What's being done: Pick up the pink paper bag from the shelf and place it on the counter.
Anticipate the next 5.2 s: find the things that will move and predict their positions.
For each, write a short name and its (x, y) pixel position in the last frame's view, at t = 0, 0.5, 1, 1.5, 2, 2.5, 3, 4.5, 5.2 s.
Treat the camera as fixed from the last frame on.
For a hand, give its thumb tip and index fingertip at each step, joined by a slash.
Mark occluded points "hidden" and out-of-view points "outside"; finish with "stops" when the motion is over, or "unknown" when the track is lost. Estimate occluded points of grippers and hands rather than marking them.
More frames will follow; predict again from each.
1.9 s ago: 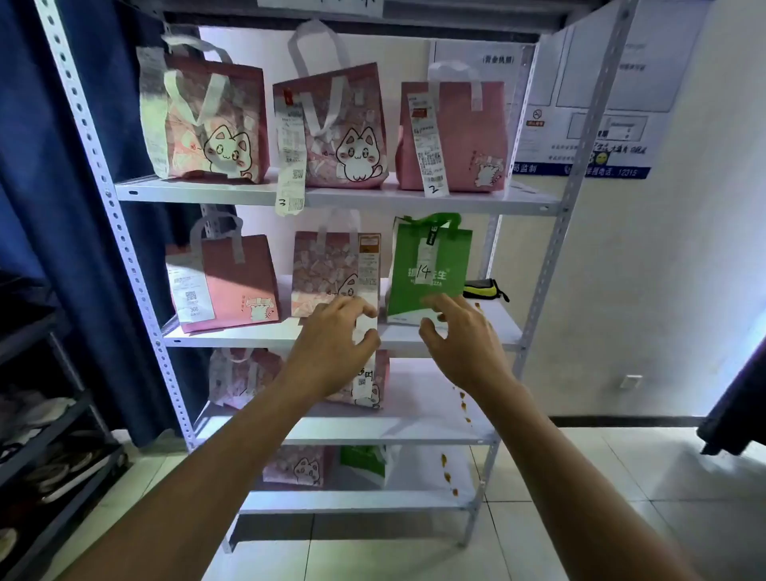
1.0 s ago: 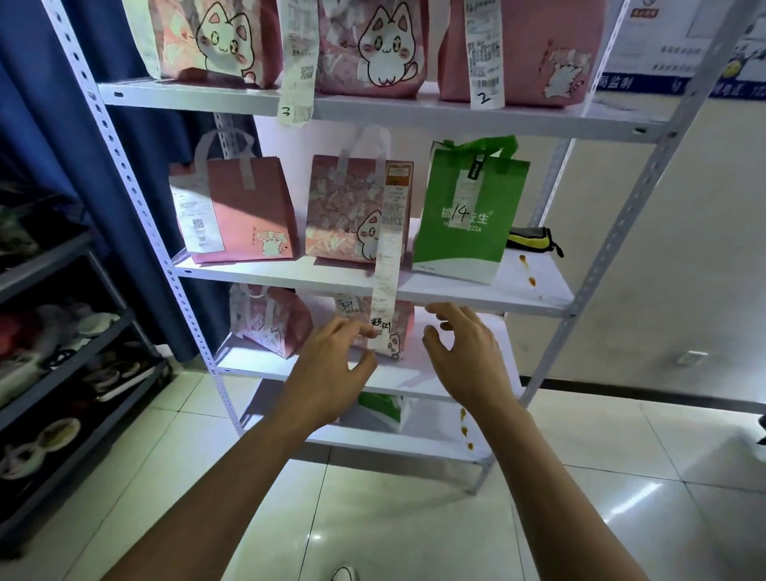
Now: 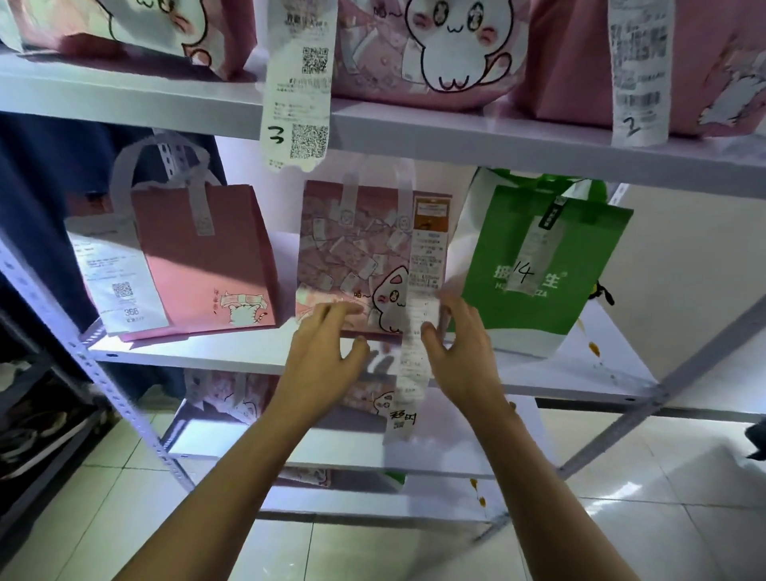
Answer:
pink patterned cat bag with long receipt: (370, 260) (373, 257) (366, 266) (373, 303) (461, 364) (764, 552) outside outside outside
left hand: (360, 333)/(360, 305) (325, 293)/(304, 245) (318, 311)/(299, 266) (307, 356)/(296, 307) (390, 421)/(385, 370) outside/(662, 533) outside outside outside
right hand: (426, 322)/(438, 289) (414, 297)/(439, 267) (412, 307)/(434, 278) (447, 354)/(457, 324) (572, 447)/(588, 398) outside outside outside outside

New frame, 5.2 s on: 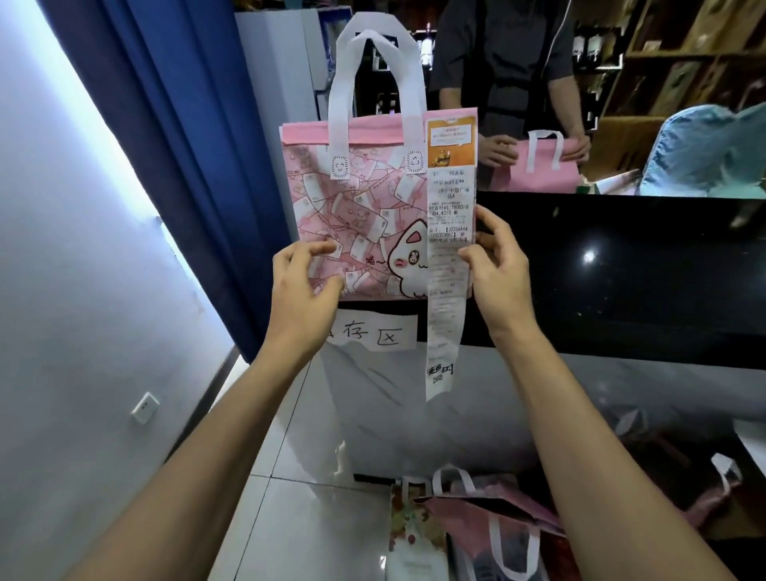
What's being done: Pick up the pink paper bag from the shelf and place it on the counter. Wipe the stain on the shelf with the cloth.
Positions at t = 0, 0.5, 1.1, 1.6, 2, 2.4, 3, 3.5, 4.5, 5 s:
pink patterned cat bag with long receipt: (379, 207) (381, 177) (379, 166) (380, 160) (386, 157) (386, 165) (387, 166) (390, 165) (372, 198) (372, 198)
left hand: (336, 275)/(339, 246) (344, 241)/(348, 224) (344, 235)/(348, 216) (340, 225)/(341, 208) (342, 213)/(347, 204) (349, 235)/(353, 225) (343, 226)/(352, 217) (344, 222)/(352, 214) (315, 298)/(312, 276) (211, 495)/(209, 462)
right hand: (463, 247)/(469, 207) (443, 226)/(452, 190) (435, 210)/(446, 180) (436, 206)/(448, 180) (435, 204)/(446, 178) (446, 214)/(460, 188) (439, 211)/(449, 197) (440, 209)/(456, 193) (377, 291)/(372, 268) (262, 450)/(249, 412)

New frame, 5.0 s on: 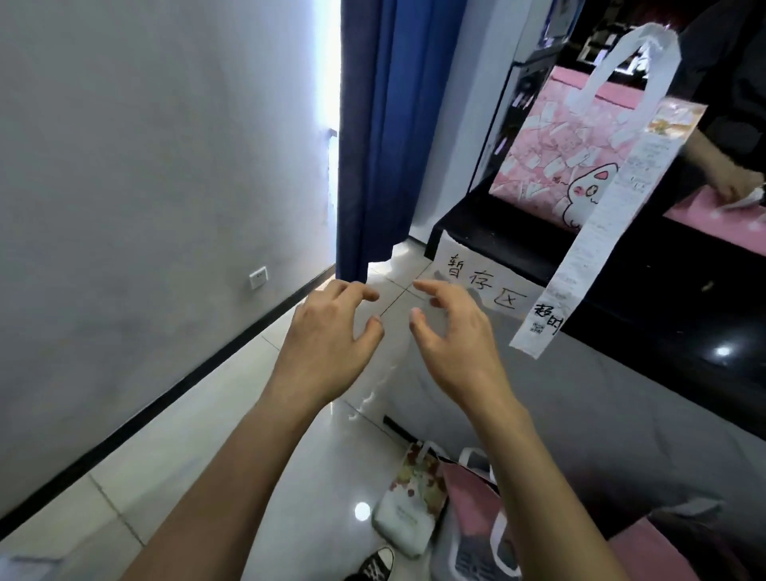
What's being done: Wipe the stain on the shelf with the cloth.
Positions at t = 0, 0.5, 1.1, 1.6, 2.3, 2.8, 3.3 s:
left hand: (372, 319)/(373, 300) (218, 474)/(219, 443) outside unknown
right hand: (411, 312)/(410, 282) (256, 437)/(242, 409) outside unknown

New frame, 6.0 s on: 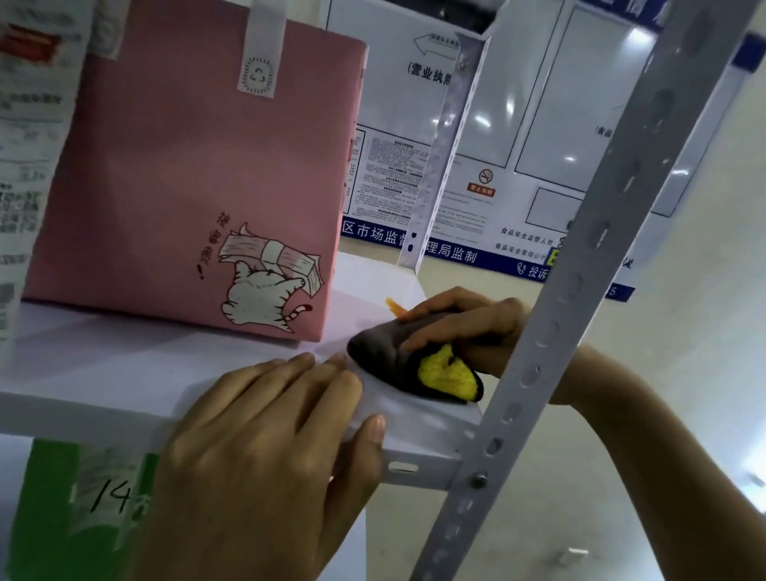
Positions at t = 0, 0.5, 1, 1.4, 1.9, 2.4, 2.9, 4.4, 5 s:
yellow and gray cloth: hidden hidden (391, 341) (387, 296) (363, 285) (373, 335) (378, 333) (455, 347) (486, 460)

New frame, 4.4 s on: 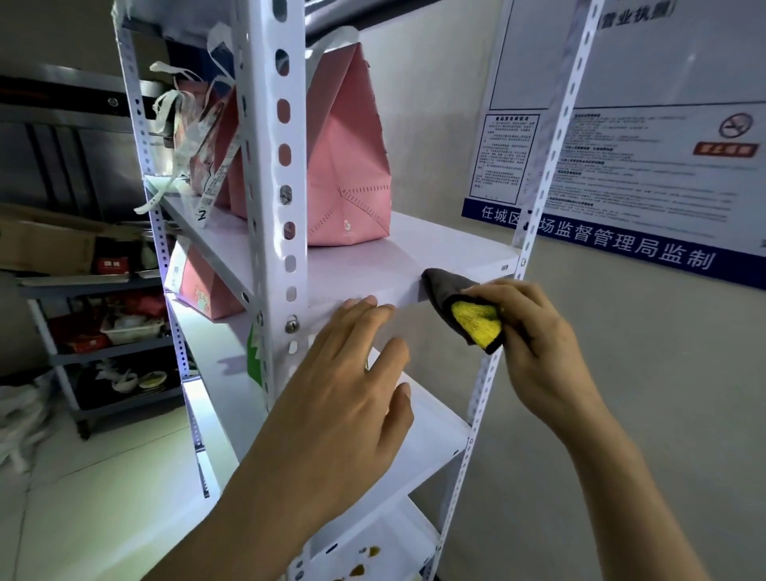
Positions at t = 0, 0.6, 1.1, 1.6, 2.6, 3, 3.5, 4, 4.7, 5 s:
yellow and gray cloth: (466, 311) (440, 435) (325, 580) outside (211, 484) (222, 472) (308, 475) (384, 444) (373, 458) (375, 437)
left hand: (399, 390)/(396, 381) (345, 568)/(354, 550) outside outside/(78, 572) (257, 457)/(291, 444) (240, 451)/(270, 438) (225, 458)/(259, 443) (222, 462)/(258, 445) stops
right hand: (506, 328)/(467, 300) (481, 460)/(438, 423) outside/(314, 563) outside/(134, 580) (206, 520)/(217, 471) (212, 501)/(231, 464) (297, 481)/(325, 453) (374, 448)/(393, 429) (365, 457)/(391, 444) (370, 436)/(389, 422)

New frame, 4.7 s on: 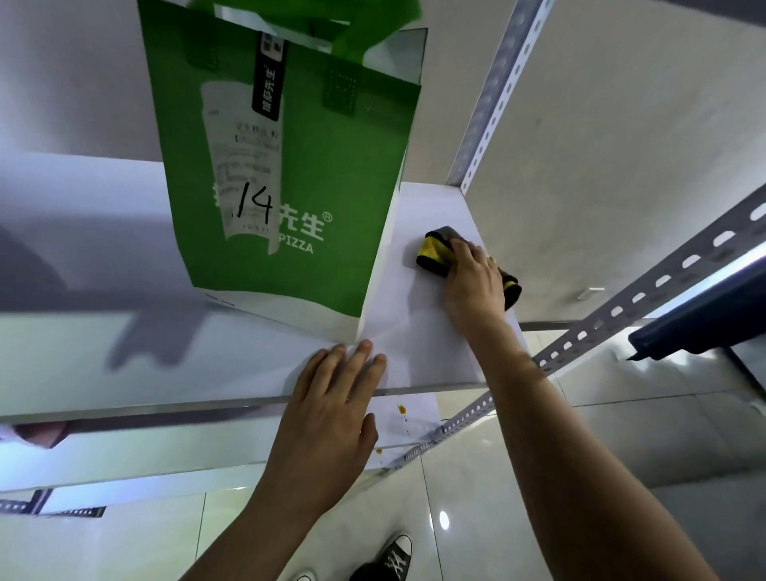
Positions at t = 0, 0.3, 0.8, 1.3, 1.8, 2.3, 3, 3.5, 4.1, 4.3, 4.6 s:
yellow and gray cloth: (461, 264) (435, 249) (457, 242) (445, 324) (455, 282) (468, 265) (459, 369) (445, 451) (391, 433) (386, 435) (397, 416)
left hand: (364, 418)/(372, 362) (362, 421)/(372, 363) (368, 421)/(376, 362) (370, 414)/(374, 358) (368, 418)/(374, 358) (368, 419)/(374, 356) (368, 418)/(374, 359) (357, 510)/(361, 459) (329, 474)/(332, 438) (331, 479)/(330, 442) (338, 484)/(330, 443)
right hand: (462, 267)/(461, 240) (437, 251)/(430, 227) (453, 242)/(445, 220) (450, 331)/(438, 299) (457, 287)/(449, 259) (464, 269)/(461, 239) (464, 394)/(450, 345) (468, 490)/(454, 452) (402, 449)/(388, 422) (387, 447)/(380, 422) (402, 430)/(400, 400)

